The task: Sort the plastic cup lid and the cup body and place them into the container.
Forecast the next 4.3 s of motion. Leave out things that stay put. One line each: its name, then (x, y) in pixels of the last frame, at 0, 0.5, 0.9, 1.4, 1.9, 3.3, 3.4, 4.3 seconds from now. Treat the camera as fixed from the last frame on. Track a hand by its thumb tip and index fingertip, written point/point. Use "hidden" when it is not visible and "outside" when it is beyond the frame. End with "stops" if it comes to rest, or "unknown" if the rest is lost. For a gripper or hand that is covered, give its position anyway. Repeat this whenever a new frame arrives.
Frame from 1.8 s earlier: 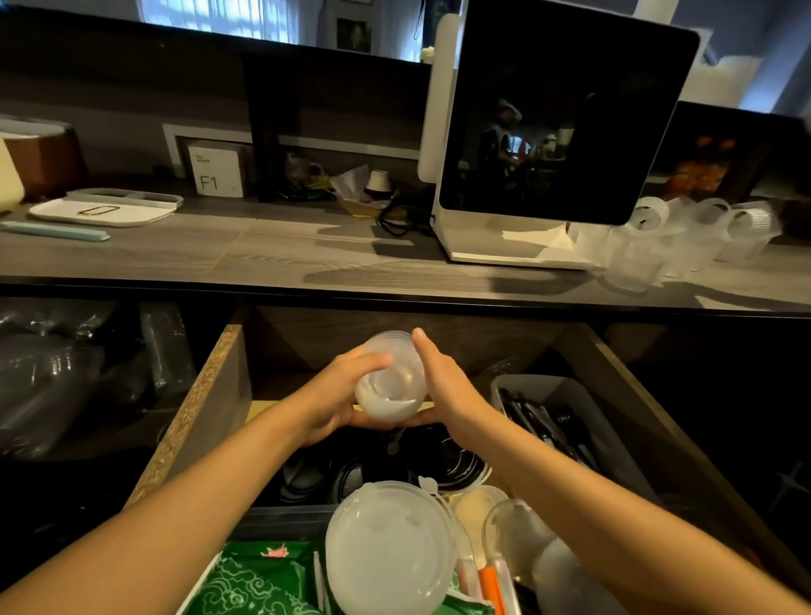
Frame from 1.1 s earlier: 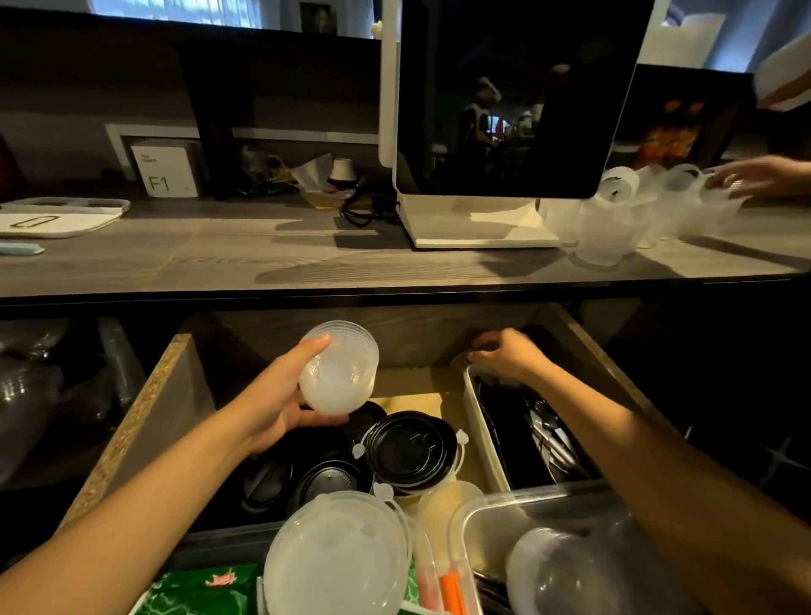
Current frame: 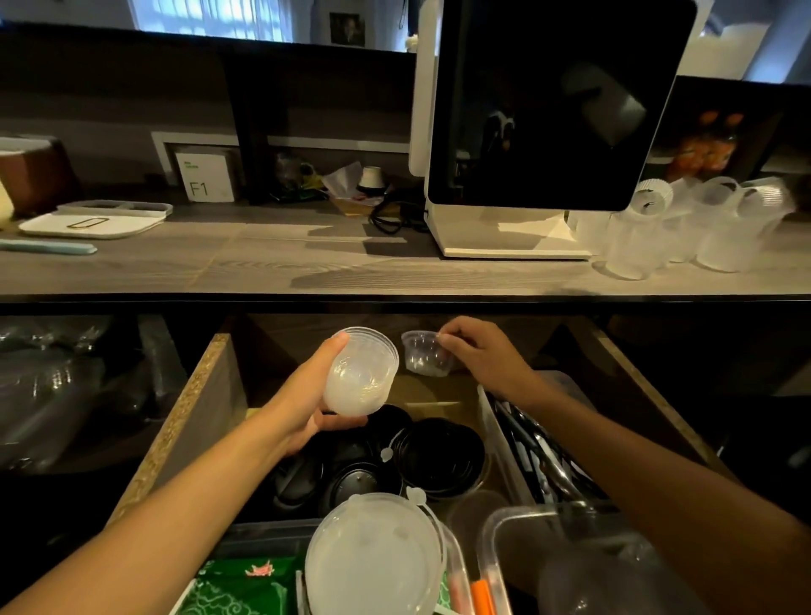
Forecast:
stack of clear plastic cups: (360, 373) (369, 357) (364, 378) (553, 448) (589, 480) outside outside outside
small clear plastic cup: (428, 354) (382, 337) (378, 358) hidden hidden hidden hidden hidden
left hand: (344, 335)/(360, 350) (341, 307)/(376, 335) (345, 310)/(388, 349) (547, 411)/(556, 413) (594, 447)/(620, 448) outside/(617, 567) (618, 607)/(620, 568) (399, 350)/(441, 380)
right hand: (439, 335)/(433, 340) (386, 369)/(378, 351) (386, 412)/(363, 387) (597, 358)/(566, 437) (626, 410)/(584, 438) (644, 584)/(608, 584) (644, 582)/(607, 585) (496, 377)/(479, 403)

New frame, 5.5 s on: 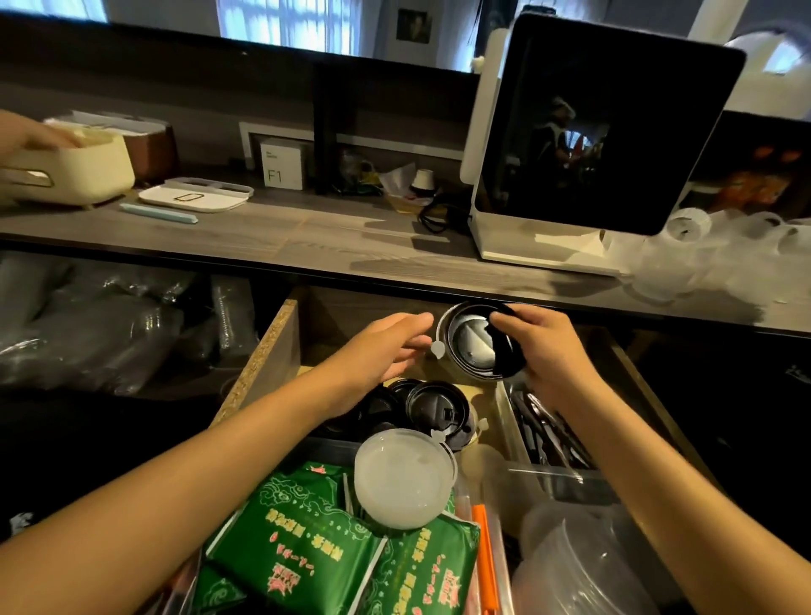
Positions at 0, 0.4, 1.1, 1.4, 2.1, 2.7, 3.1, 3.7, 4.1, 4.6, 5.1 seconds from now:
black cup lid: (484, 340) (435, 364) (501, 332) (508, 406) (516, 445) (516, 452) (508, 442) (510, 441) (512, 439) (507, 431) (487, 483)
clear cup lid with tab: (471, 355) (427, 381) (403, 402) (410, 382) (450, 396) (424, 420) (400, 460) (403, 472) (401, 468) (410, 469) (403, 475)
left hand: (426, 316)/(437, 326) (421, 343)/(443, 338) (401, 358)/(422, 367) (382, 375)/(399, 342) (434, 404)/(440, 406) (421, 391)/(434, 396) (382, 400)/(377, 416) (433, 436)/(445, 434) (419, 421)/(418, 424) (430, 398)/(408, 429) (418, 430)/(431, 438)
right hand: (487, 317)/(478, 319) (447, 332)/(442, 335) (508, 336)/(498, 335) (503, 371)/(480, 366) (470, 383)/(472, 402) (464, 394)/(469, 421) (468, 382)/(460, 402) (472, 384)/(463, 403) (474, 380)/(466, 402) (468, 374)/(463, 400) (422, 439)/(428, 455)

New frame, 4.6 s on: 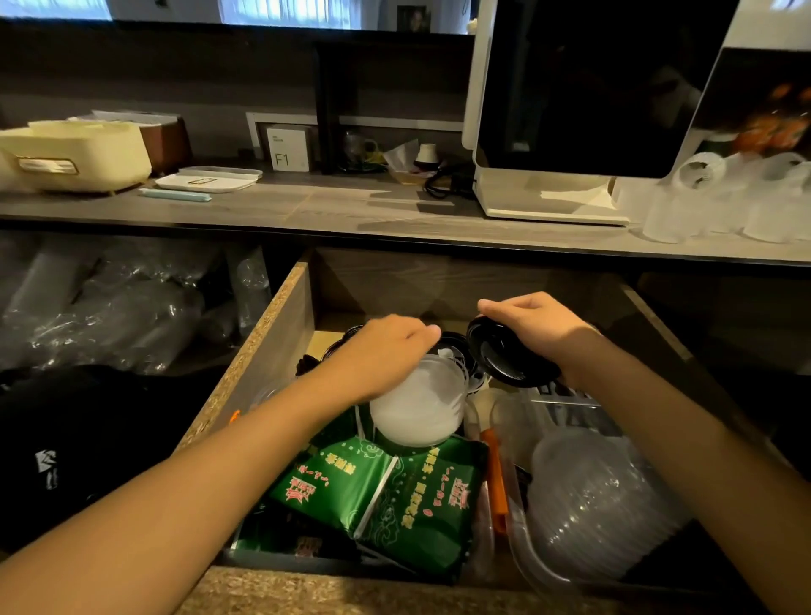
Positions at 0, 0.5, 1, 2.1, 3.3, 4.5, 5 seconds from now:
black cup lid: (512, 350) (493, 394) (445, 284) (332, 292) hidden hidden hidden
black cup lid: hidden hidden hidden (442, 279) (323, 277) (317, 275) hidden
black cup lid: hidden hidden hidden hidden hidden (356, 243) (332, 280)
left hand: (435, 326)/(416, 359) (426, 360)/(439, 366) (450, 258)/(474, 265) (296, 251)/(345, 264) (313, 249)/(337, 249) (292, 235)/(343, 250) (319, 246)/(355, 259)
right hand: (471, 300)/(468, 328) (427, 353)/(436, 377) (456, 242)/(437, 247) (462, 265)/(460, 261) (358, 268)/(362, 285) (367, 220)/(361, 225) (333, 248)/(330, 247)

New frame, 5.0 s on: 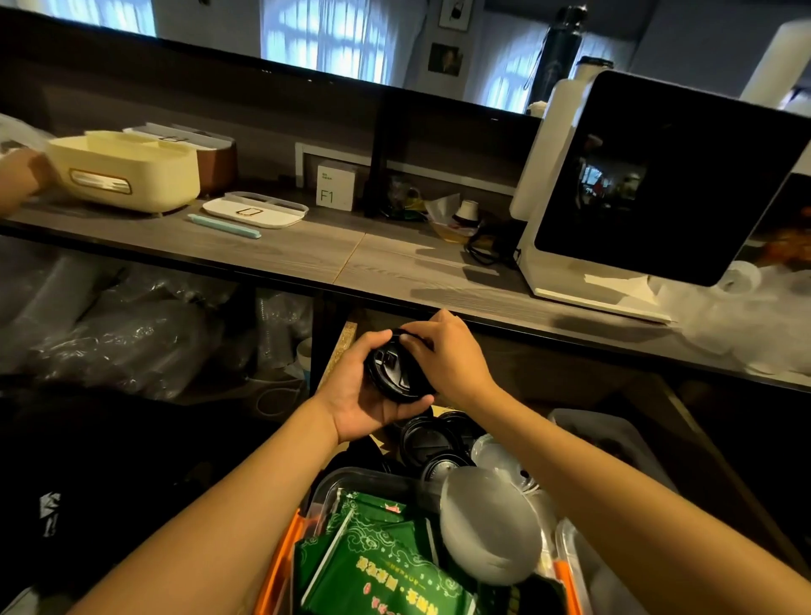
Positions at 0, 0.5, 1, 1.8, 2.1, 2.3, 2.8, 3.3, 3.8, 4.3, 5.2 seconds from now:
black cup lid: (399, 365) (414, 370) (392, 370) (391, 379) (396, 376) (387, 383) hidden hidden hidden hidden hidden
black cup lid: hidden hidden hidden (460, 378) (457, 343) (420, 360) (406, 370) (374, 336) (377, 343) (385, 350) hidden
black cup lid: hidden hidden hidden hidden hidden hidden hidden hidden hidden (446, 352) (404, 365)
left hand: (397, 335)/(426, 348) (408, 353)/(420, 360) (395, 373)/(385, 368) (390, 376)/(375, 354) (388, 365)/(391, 358) (385, 347)/(405, 363) (401, 362)/(406, 349) (368, 329)/(358, 306) (370, 331)/(358, 305) (381, 339)/(377, 316) (394, 337)/(401, 338)
right hand: (404, 330)/(396, 325) (423, 330)/(420, 337) (434, 416)/(432, 406) (488, 359)/(480, 352) (480, 332)/(469, 331) (445, 343)/(440, 334) (427, 346)/(431, 336) (420, 366)/(423, 379) (409, 409)/(412, 401) (475, 344)/(474, 345) (432, 350)/(431, 352)

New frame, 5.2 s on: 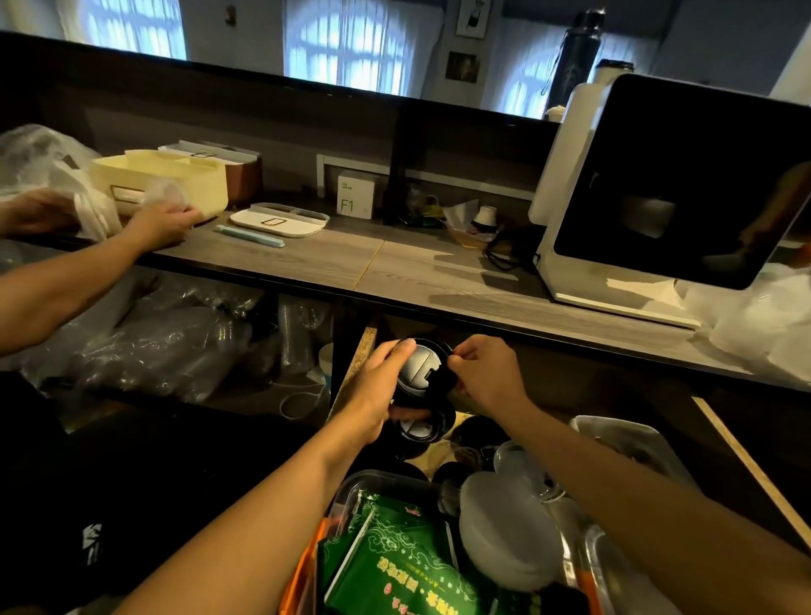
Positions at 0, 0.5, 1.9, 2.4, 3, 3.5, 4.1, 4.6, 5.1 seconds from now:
black cup lid: (423, 369) (398, 348) (423, 377) (435, 378) hidden hidden hidden hidden hidden
black cup lid: (422, 422) (422, 422) (471, 377) (494, 402) (468, 392) (487, 398) (461, 402) (447, 399) (420, 385)
left hand: (414, 341)/(421, 343) (394, 341)/(384, 314) (418, 350)/(436, 340) (428, 366)/(433, 348) (428, 347)/(441, 352) (428, 352)/(452, 362) (438, 373)/(455, 359) (444, 388)/(444, 375) (419, 377)/(410, 376)
right hand: (451, 354)/(450, 356) (445, 378)/(448, 380) (480, 356)/(476, 343) (491, 367)/(485, 358) (479, 378)/(480, 365) (492, 362)/(496, 336) (479, 357)/(463, 355) (477, 356)/(455, 375) (480, 426)/(489, 410)

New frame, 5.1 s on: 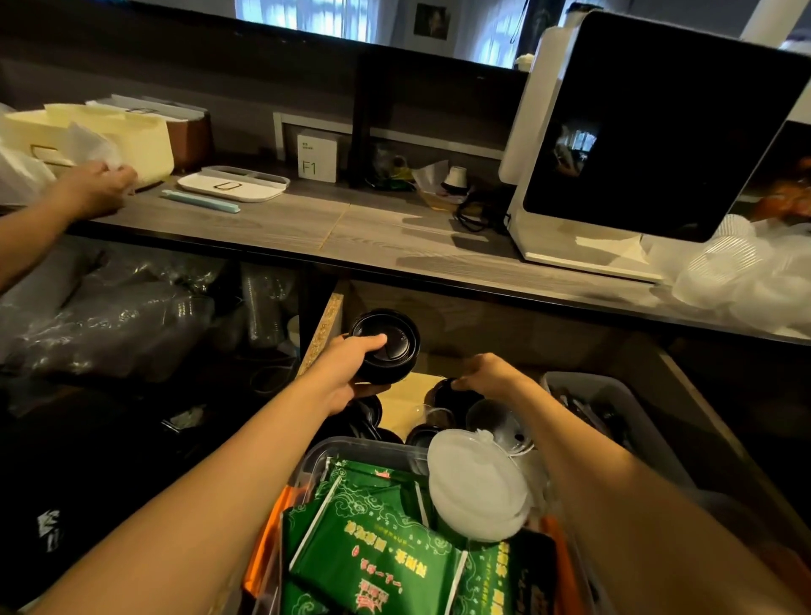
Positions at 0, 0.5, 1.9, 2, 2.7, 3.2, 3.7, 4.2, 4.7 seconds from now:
black cup lid: (452, 398) (447, 357) (377, 322) (375, 323) (323, 292) (333, 295) (344, 328) hidden hidden
black cup lid: (359, 410) (359, 410) (359, 410) (359, 410) (359, 410) (394, 334) (400, 297) (369, 374) (317, 348)
left hand: (388, 341)/(379, 341) (388, 343)/(374, 343) (375, 323)/(360, 302) (374, 281)/(355, 274) (319, 287)/(297, 267) (328, 288)/(310, 264) (343, 313)/(334, 300) (376, 351)/(358, 348) (316, 335)/(298, 314)
right hand: (452, 387)/(462, 372) (461, 349)/(461, 343) (398, 314)/(388, 308) (397, 315)/(389, 306) (361, 400)/(362, 387) (414, 333)/(410, 324) (429, 293)/(423, 276) (398, 358)/(397, 333) (373, 367)/(376, 362)

